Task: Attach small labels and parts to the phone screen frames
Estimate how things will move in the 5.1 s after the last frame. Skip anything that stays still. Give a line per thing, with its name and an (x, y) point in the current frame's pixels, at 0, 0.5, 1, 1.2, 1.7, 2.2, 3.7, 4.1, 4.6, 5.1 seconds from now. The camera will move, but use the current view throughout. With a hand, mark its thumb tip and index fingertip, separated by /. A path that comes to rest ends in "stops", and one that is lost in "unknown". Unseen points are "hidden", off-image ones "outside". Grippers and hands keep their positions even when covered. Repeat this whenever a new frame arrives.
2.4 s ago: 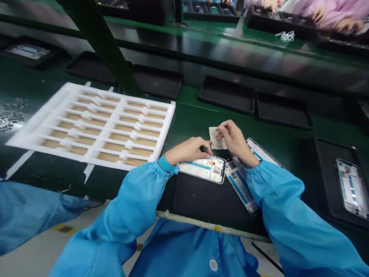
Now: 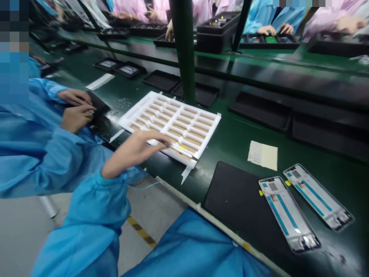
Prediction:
phone screen frame with blue strips: (176, 148) (135, 129) (155, 125) (155, 125) (155, 125) hidden hidden hidden hidden hidden
phone screen frame with blue strips: hidden hidden hidden outside (263, 183) (247, 170) (238, 188) (226, 179) (227, 181) (234, 186)
left hand: (170, 146)/(172, 145) (137, 123)/(132, 125) (195, 136)/(199, 130) (282, 205)/(296, 201) (291, 178)/(280, 172) (269, 158)/(264, 157) (260, 177)/(252, 177) (246, 176)/(243, 173) (244, 187)/(249, 177) (242, 187)/(247, 186)

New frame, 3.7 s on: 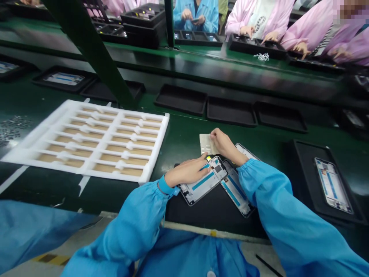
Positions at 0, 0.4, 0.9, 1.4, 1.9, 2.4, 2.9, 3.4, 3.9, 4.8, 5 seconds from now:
phone screen frame with blue strips: (203, 181) (191, 180) (194, 184) (200, 186) (201, 187) (196, 183) (193, 180) (191, 179) (185, 190) hidden hidden
left hand: (211, 169)/(208, 170) (198, 175)/(196, 172) (197, 187)/(199, 175) (195, 188)/(199, 185) (201, 190)/(202, 187) (200, 173)/(203, 174) (202, 169)/(204, 170) (194, 173)/(198, 173) (183, 196)/(186, 189) (181, 200)/(187, 195) (180, 200)/(187, 194)
right hand: (211, 136)/(210, 138) (229, 147)/(231, 145) (208, 182)/(212, 179) (215, 187)/(215, 188) (219, 192)/(207, 188) (212, 152)/(210, 153) (205, 146)/(203, 149) (214, 152)/(217, 151) (195, 191)/(192, 188) (200, 196)/(194, 204) (196, 194)/(190, 196)

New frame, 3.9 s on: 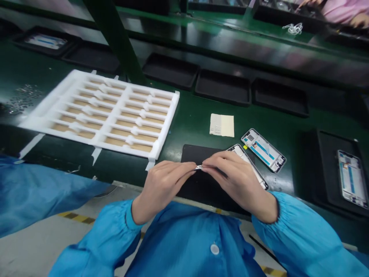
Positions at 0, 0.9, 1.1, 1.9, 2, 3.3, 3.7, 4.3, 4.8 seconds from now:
phone screen frame with blue strips: (195, 167) hidden hidden (195, 170) (195, 169) (54, 124) (52, 126) (61, 123) (61, 123)
phone screen frame with blue strips: (352, 178) (352, 178) (352, 178) (352, 178) (352, 178) hidden hidden hidden (208, 143)
left hand: (192, 173)/(196, 166) (190, 176)/(197, 172) (190, 176)/(197, 170) (189, 177)/(197, 171) (188, 176)/(196, 170) (31, 120)/(39, 116) (39, 120)/(45, 119) (145, 137)/(142, 118) (232, 138)/(226, 133)
right hand: (207, 169)/(203, 165) (211, 174)/(204, 181) (207, 171)/(200, 173) (208, 177)/(198, 175) (207, 175)/(198, 174) unknown

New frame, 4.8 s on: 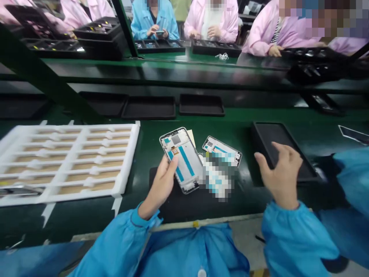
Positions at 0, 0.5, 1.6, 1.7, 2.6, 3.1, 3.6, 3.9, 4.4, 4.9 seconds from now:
phone screen frame with blue strips: (182, 159) (177, 167) (178, 177) (178, 176) (165, 184) (168, 183) (166, 183) (164, 181) (168, 178) (169, 178)
shallow black plastic tray: (284, 150) (260, 95) (219, 111) stops
pale yellow label sheet: (189, 138) (189, 138) (183, 143) (182, 142) (178, 144) (178, 144) (178, 144) (178, 144) (181, 140) (183, 142)
left hand: (179, 155)/(179, 150) (179, 158)/(182, 157) (182, 167)/(178, 170) (182, 168)/(176, 170) (165, 189)/(170, 182) (162, 187)/(167, 183) (164, 185)/(166, 182) (158, 189)/(166, 183) (173, 166)/(176, 166) (174, 167)/(177, 166)
right hand: (250, 158)/(262, 147) (263, 114)/(264, 113) (181, 137)/(182, 139) (183, 130)/(184, 132) (173, 183)/(172, 181) (180, 183)/(178, 185) (184, 183)/(171, 183) (183, 182)/(170, 180) (176, 144)/(175, 148) (177, 139)/(178, 142)

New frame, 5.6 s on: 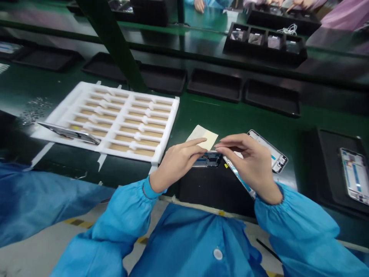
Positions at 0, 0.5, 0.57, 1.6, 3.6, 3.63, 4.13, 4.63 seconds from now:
phone screen frame with blue strips: (199, 159) (194, 166) (194, 166) (196, 166) (90, 102) (91, 103) (95, 99) (95, 99)
phone screen frame with blue strips: (355, 175) (355, 175) (355, 175) (355, 175) hidden hidden hidden (335, 155)
left hand: (202, 154)/(207, 153) (192, 170)/(194, 165) (192, 170)/(194, 166) (190, 168)/(194, 166) (90, 92)/(82, 94) (91, 91)/(84, 94) (111, 99)/(114, 84) (263, 200)/(271, 195)
right hand: (219, 148)/(220, 144) (207, 170)/(202, 165) (205, 171)/(200, 167) (203, 170)/(195, 159) unknown

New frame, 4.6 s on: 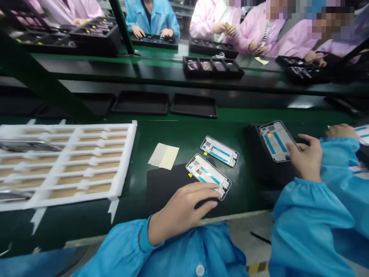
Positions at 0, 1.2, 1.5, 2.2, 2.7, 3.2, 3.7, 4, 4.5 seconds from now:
phone screen frame with blue strips: (278, 141) (169, 178) (168, 178) (169, 186) (162, 191) (163, 194) (161, 191) (157, 188) (163, 182)
shallow black plastic tray: (280, 152) (274, 143) (272, 144) (225, 107) (196, 115) stops
left hand: (216, 202)/(222, 195) (170, 172)/(171, 178) (170, 173)/(174, 171) (173, 179)/(175, 179) (170, 182)/(166, 187) (171, 184)/(170, 183) (164, 190)/(164, 191) (162, 188)/(165, 183) (163, 186)/(166, 183)
right hand: (292, 143)/(304, 136) (267, 140)/(275, 140) (257, 140)/(263, 142) (225, 119)/(222, 115) (160, 155)/(160, 158) (161, 151)/(159, 153) (161, 154)/(164, 153) (172, 183)/(168, 181) (177, 181)/(177, 176)

